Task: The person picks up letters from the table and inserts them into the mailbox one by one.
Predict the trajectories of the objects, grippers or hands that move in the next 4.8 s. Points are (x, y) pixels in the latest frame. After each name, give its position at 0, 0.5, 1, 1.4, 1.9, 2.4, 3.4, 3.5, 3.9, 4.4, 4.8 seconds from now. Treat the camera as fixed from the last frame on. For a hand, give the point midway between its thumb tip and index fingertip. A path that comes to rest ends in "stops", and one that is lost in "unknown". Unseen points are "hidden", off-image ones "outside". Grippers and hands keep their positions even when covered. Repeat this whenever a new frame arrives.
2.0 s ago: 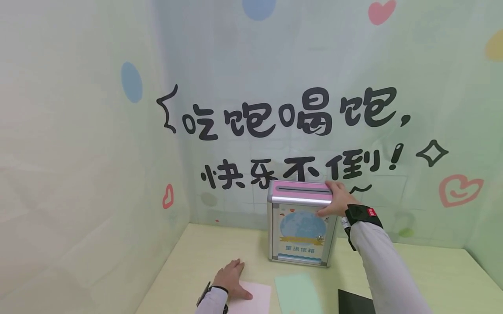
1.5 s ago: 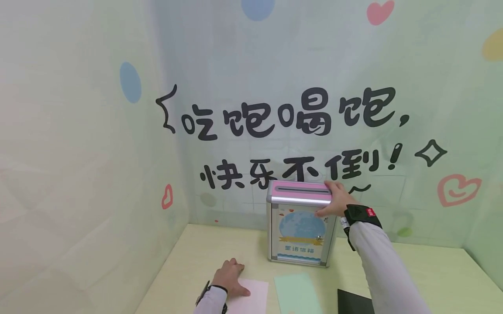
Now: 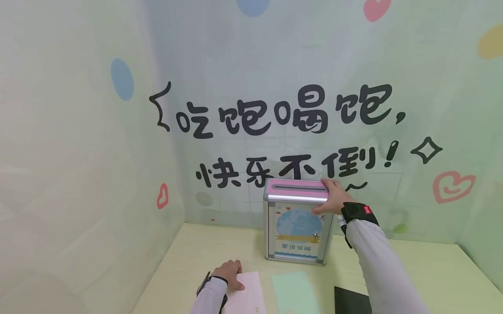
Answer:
pink envelope: (245, 297) (238, 296) (230, 287) (234, 279) (247, 259) (257, 240) (250, 201) (247, 198) (241, 184) (232, 164) (227, 152)
left hand: (238, 276) (235, 268) (225, 252) (223, 240) (224, 232) (226, 224) (220, 208) (217, 205) (210, 191) (201, 174) (193, 158)

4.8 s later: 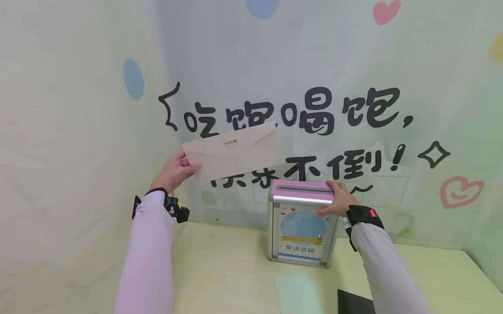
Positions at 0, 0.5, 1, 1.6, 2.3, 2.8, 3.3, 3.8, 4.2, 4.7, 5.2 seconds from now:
pink envelope: (233, 153) (239, 143) (252, 141) (269, 146) (277, 152) (278, 156) (285, 159) (292, 161) (297, 164) (301, 167) (305, 170)
left hand: (200, 157) (202, 141) (214, 132) (236, 130) (248, 133) (254, 134) (267, 132) (276, 133) (287, 134) (293, 138) (296, 146)

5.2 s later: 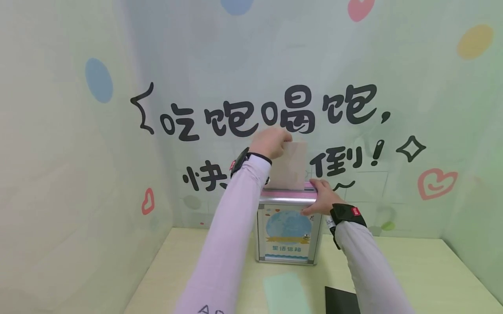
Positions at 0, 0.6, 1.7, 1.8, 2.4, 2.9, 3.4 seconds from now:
left hand: (278, 146) (281, 158) (288, 170) (287, 170) (272, 187) (270, 192) (270, 193)

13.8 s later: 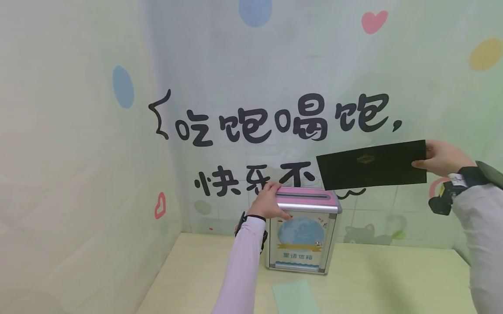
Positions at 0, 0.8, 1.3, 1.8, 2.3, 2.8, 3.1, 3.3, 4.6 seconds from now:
black envelope with gold emblem: (373, 165) (353, 165) (342, 163) (332, 165) (322, 169) (315, 172) (313, 175) (311, 177) hidden
right hand: (404, 160) (380, 153) (360, 144) (343, 143) (333, 147) (321, 147) (313, 151) (310, 155) (299, 180)

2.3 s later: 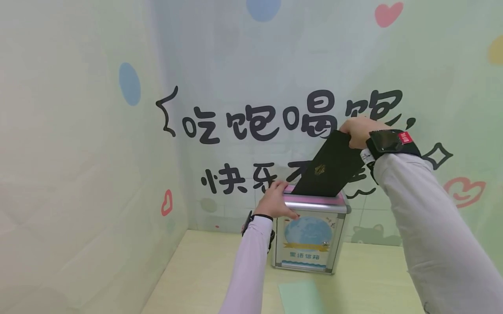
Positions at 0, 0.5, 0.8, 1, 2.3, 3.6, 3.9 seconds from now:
black envelope with gold emblem: (331, 168) (324, 171) (321, 174) (319, 176) hidden hidden hidden
left hand: (289, 197) (289, 197) (289, 197) (290, 197) (289, 197) (279, 193) (265, 208)
right hand: (343, 145) (331, 145) (322, 149) (319, 153) (307, 179) (317, 200) (318, 200)

